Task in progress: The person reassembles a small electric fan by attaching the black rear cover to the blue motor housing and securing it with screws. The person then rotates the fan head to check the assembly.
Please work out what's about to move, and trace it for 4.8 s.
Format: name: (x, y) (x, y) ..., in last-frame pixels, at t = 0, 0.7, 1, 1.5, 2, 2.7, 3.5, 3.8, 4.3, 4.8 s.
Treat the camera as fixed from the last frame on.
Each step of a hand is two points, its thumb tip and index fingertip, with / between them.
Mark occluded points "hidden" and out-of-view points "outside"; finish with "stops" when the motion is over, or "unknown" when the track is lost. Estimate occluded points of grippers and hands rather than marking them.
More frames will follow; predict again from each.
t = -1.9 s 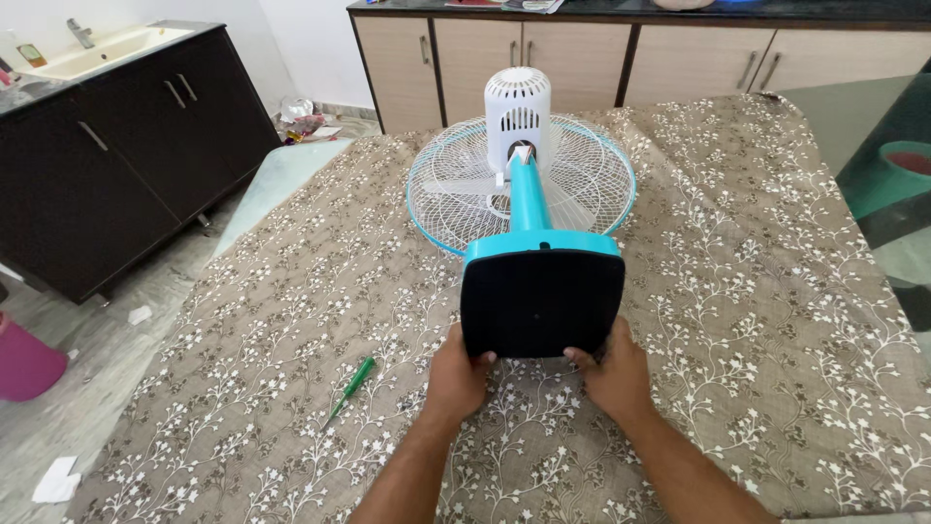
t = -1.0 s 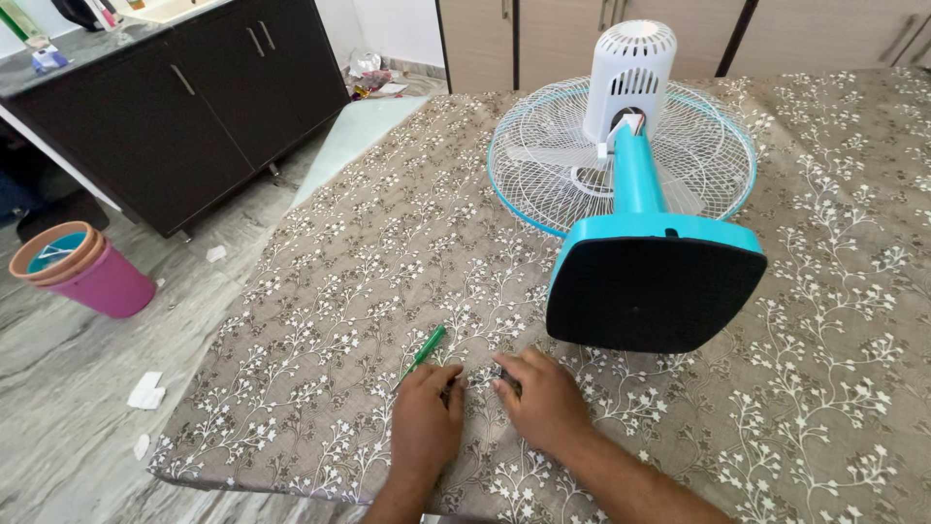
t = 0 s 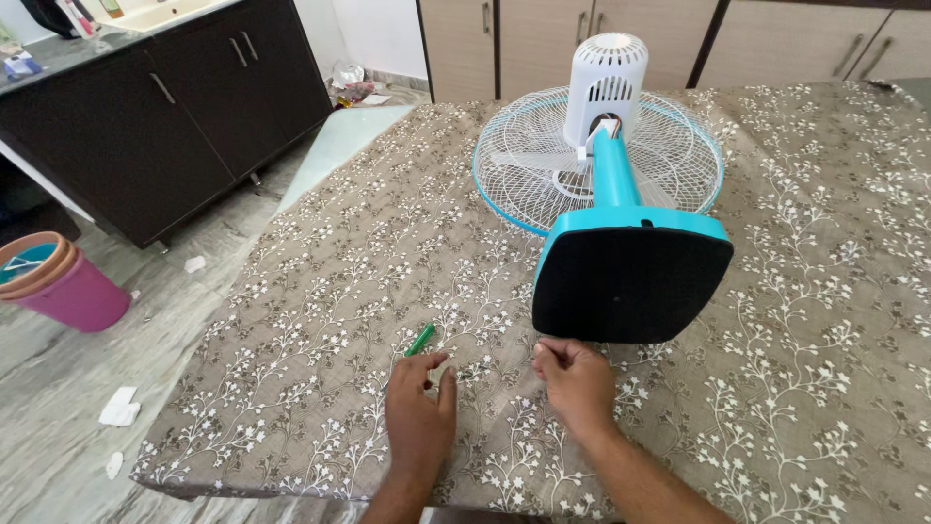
green screwdriver: (416, 345) (416, 345) (416, 345) (416, 345) (422, 351) (571, 427) (561, 374) (561, 376) (559, 366) (560, 367)
left hand: (453, 371)/(445, 356) (538, 345)/(542, 302) (537, 339)/(541, 302) (538, 333)/(538, 303) (420, 365)/(413, 356) (529, 358)/(507, 305) (544, 335)/(550, 314) stops
right hand: (539, 351)/(537, 348) (552, 341)/(549, 341) (553, 337)/(560, 338) (557, 336)/(571, 338) (607, 337)/(591, 341) (563, 399)/(554, 395) (558, 379)/(550, 384) (563, 375)/(552, 380) (560, 364)/(556, 375) (567, 356)/(556, 372)

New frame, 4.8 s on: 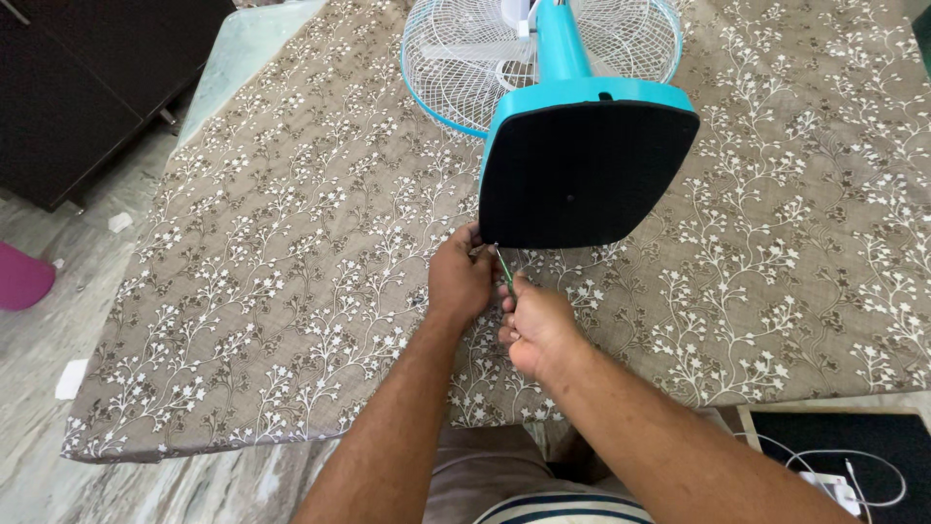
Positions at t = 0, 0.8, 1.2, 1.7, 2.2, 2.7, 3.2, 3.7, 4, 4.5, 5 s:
green screwdriver: (509, 282) (505, 278) (506, 272) (505, 278) (503, 269) (503, 268) (510, 282) (508, 265) (508, 277) (513, 268) (508, 262)
right hand: (516, 270)/(505, 289) (511, 271)/(500, 284) (510, 274)/(500, 289) (502, 272)/(508, 283) (512, 269)/(496, 284) (501, 268)/(501, 284) (510, 265)/(499, 275) (510, 267)/(516, 275) (512, 267)/(505, 272) (508, 273)/(513, 264) (512, 255)/(515, 263)

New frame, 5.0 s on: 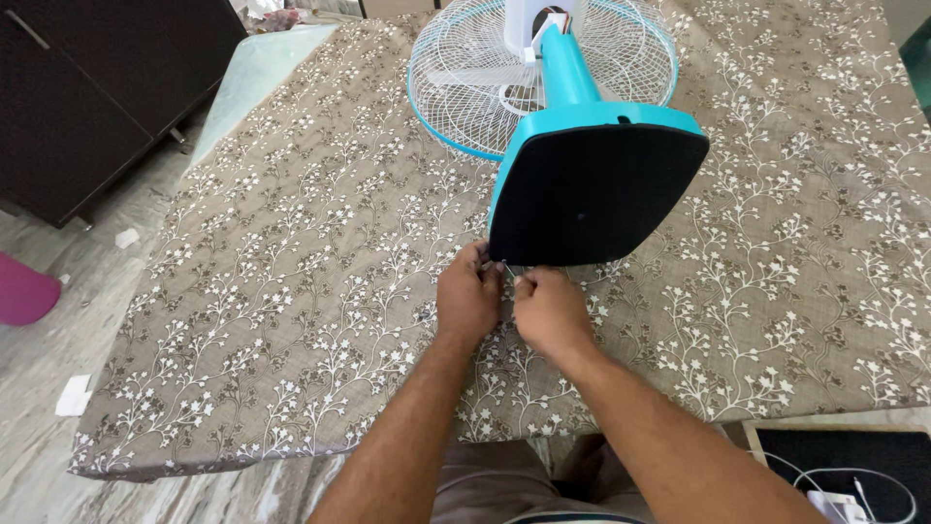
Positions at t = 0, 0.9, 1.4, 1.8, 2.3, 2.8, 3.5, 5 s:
green screwdriver: (515, 279) (563, 304) (560, 309) (562, 308) (562, 313) (563, 315) (579, 288) (545, 238)
small silver screw: hidden hidden hidden hidden (433, 316) (523, 170) (527, 164) (529, 165)
left hand: (499, 265)/(492, 243) (488, 267)/(457, 228) (431, 324)/(413, 299) (426, 330)/(421, 321) (442, 312)/(438, 314) (525, 176)/(515, 173) (532, 166)/(518, 126) (523, 170)/(515, 129)
right hand: (519, 273)/(521, 280) (547, 309)/(568, 308) (551, 315)/(569, 319) (551, 317)/(574, 324) (551, 318)/(571, 328) (550, 323)/(569, 317) (583, 297)/(582, 289) (553, 219)/(530, 225)

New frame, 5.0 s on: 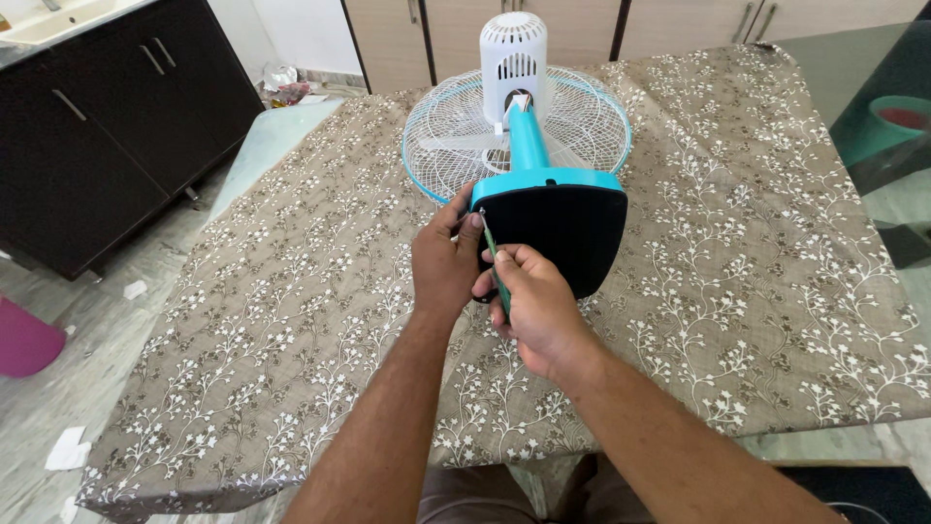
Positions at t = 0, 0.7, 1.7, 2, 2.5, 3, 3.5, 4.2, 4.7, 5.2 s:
green screwdriver: (498, 271) (492, 249) (492, 259) (490, 242) (495, 257) (499, 257) (501, 258) (499, 257) (498, 235) (498, 253)
right hand: (503, 255)/(485, 260) (496, 244)/(495, 263) (494, 251)/(496, 265) (495, 248)/(489, 264) (489, 241)/(498, 256) (502, 233)/(493, 251) (499, 253)/(500, 256) (513, 239)/(494, 251) (502, 246)/(514, 250) (504, 240)/(494, 252)

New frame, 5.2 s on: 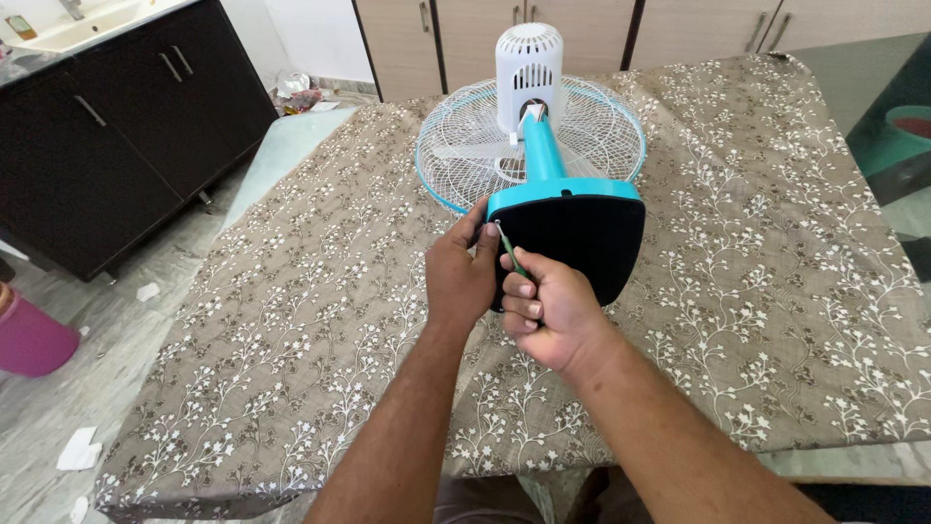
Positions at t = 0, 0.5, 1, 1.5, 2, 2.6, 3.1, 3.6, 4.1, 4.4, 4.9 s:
green screwdriver: (516, 263) (515, 251) (518, 274) (518, 274) (522, 277) (519, 283) (524, 279) (525, 284) (520, 282) stops
left hand: (495, 224)/(488, 194) (497, 229)/(490, 200) (494, 228)/(491, 201) (496, 228)/(492, 198) (493, 233)/(491, 198) (491, 234)/(491, 198) (491, 236)/(491, 198) (491, 238)/(489, 198) (515, 292)/(491, 203) (537, 343)/(494, 205) (534, 336)/(489, 202)
right hand: (522, 251)/(513, 263) (511, 261)/(503, 281) (516, 254)/(520, 267) (519, 251)/(511, 268) (523, 239)/(512, 256) (516, 246)/(506, 262) (519, 232)/(513, 247) (516, 238)/(507, 249) (521, 237)/(513, 245) (526, 231)/(509, 239) (517, 262)/(513, 272)

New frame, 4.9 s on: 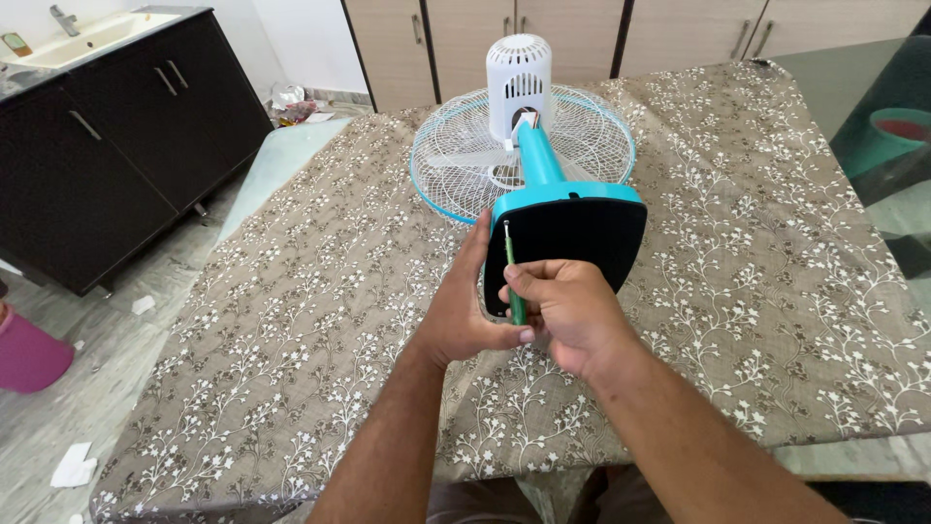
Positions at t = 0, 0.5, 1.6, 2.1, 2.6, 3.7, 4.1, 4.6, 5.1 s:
green screwdriver: (515, 281) (518, 281) (516, 273) (530, 340) (534, 336) (549, 340) stops
small silver screw: hidden hidden hidden hidden (449, 338) (592, 283) (632, 211) (627, 209) (613, 215)
left hand: (531, 339)/(485, 209) (525, 327)/(480, 204) (424, 254)/(461, 227) (443, 352)/(440, 333) (453, 340)/(446, 338) (516, 299)/(485, 282) (527, 243)/(475, 207) (514, 246)/(480, 206) (504, 248)/(470, 208)
right hand: (513, 268)/(510, 277) (526, 270)/(508, 272) (524, 261)/(509, 280) (521, 346)/(534, 336) (521, 340)/(532, 334) (590, 291)/(593, 283) (633, 223)/(633, 215) (618, 217)/(617, 185) (606, 220)/(608, 192)

